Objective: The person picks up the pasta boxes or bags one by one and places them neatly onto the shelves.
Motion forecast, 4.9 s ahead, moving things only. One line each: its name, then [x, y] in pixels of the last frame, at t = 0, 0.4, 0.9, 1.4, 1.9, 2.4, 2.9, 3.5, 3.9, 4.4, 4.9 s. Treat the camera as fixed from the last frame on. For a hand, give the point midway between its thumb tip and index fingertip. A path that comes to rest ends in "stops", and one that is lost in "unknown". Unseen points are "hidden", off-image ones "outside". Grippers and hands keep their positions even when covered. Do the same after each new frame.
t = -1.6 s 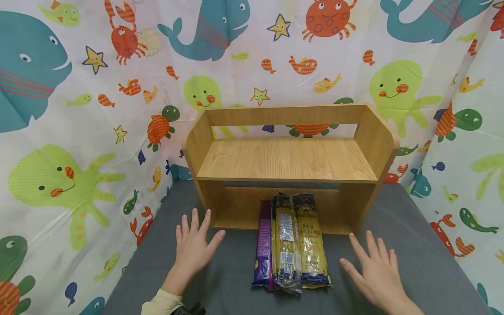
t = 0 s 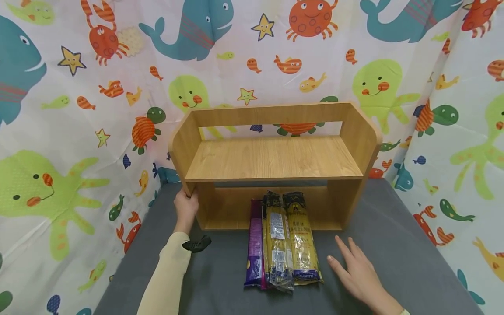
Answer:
yellow spaghetti bag with blue ends: [301, 237] [301, 237] [301, 237] [300, 236] [301, 236] [307, 249] [307, 255] [272, 247] [258, 193] [245, 169] [244, 165]
right hand: [332, 244] [323, 230] [306, 230] [300, 234] [301, 234] [311, 248] [310, 250] [277, 239] [260, 186] [251, 163] [254, 157]

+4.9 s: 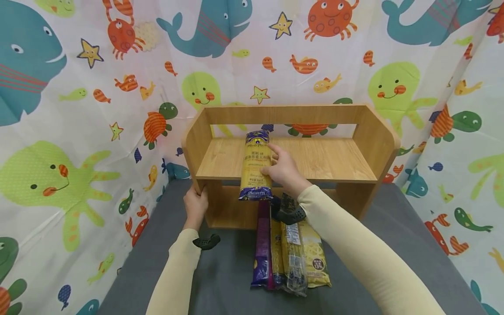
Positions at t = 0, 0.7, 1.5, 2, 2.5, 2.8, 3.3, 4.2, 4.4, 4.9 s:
yellow spaghetti bag with blue ends: [257, 164] [255, 165] [239, 162] [218, 160] [213, 160] stops
pale yellow 100% pasta bag: [313, 245] [313, 245] [313, 245] [313, 245] [313, 245] [313, 245] [313, 245] [313, 245] [313, 245] [317, 234]
right hand: [266, 157] [251, 183] [233, 181] [210, 178] [206, 178] [206, 177] [214, 187] [303, 220] [315, 223] [317, 230]

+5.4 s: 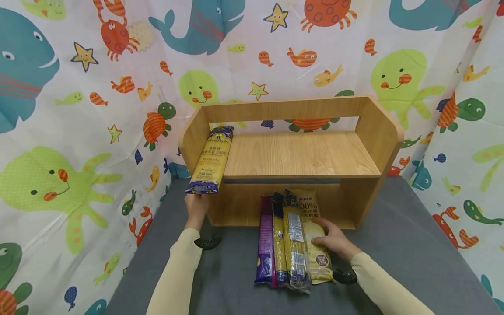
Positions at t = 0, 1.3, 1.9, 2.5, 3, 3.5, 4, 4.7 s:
pale yellow 100% pasta bag: [314, 235] [330, 244] [329, 238] [309, 246] [287, 252] [274, 233] [263, 194] [255, 169]
right hand: [313, 229] [329, 235] [326, 225] [308, 229] [287, 233] [275, 208] [267, 179] [265, 153]

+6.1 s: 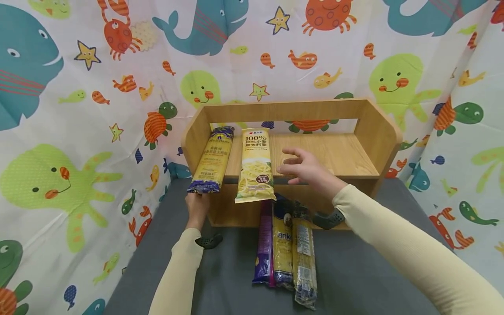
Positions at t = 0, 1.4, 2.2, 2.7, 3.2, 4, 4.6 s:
pale yellow 100% pasta bag: [256, 164] [242, 162] stops
right hand: [282, 159] [243, 176] [261, 173] [308, 195] [317, 233] [307, 240] [306, 239]

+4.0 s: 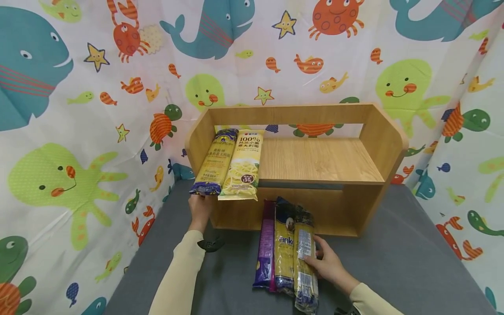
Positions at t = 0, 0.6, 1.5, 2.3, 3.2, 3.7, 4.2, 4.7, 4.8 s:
clear spaghetti bag with white labels: [305, 260] [305, 259] [309, 261] [305, 261] [298, 251] [290, 239] [285, 231] [280, 195] [279, 190]
right hand: [309, 245] [308, 244] [311, 247] [308, 246] [300, 230] [293, 214] [288, 205] [285, 177] [283, 174]

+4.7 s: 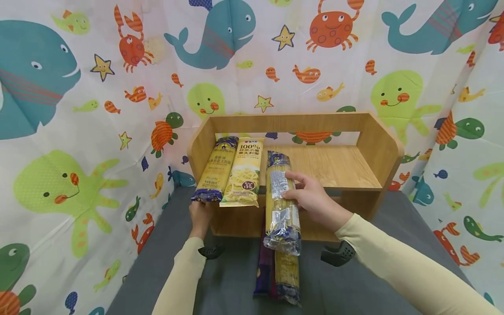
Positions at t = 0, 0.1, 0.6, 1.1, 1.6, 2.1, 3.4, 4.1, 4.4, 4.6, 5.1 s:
clear spaghetti bag with white labels: [281, 199] [280, 195] [274, 180] [273, 171] stops
right hand: [285, 182] [283, 179] [282, 167] [281, 161] [280, 159] [281, 160] [319, 208] [313, 247] [300, 248] [297, 246] [294, 244]

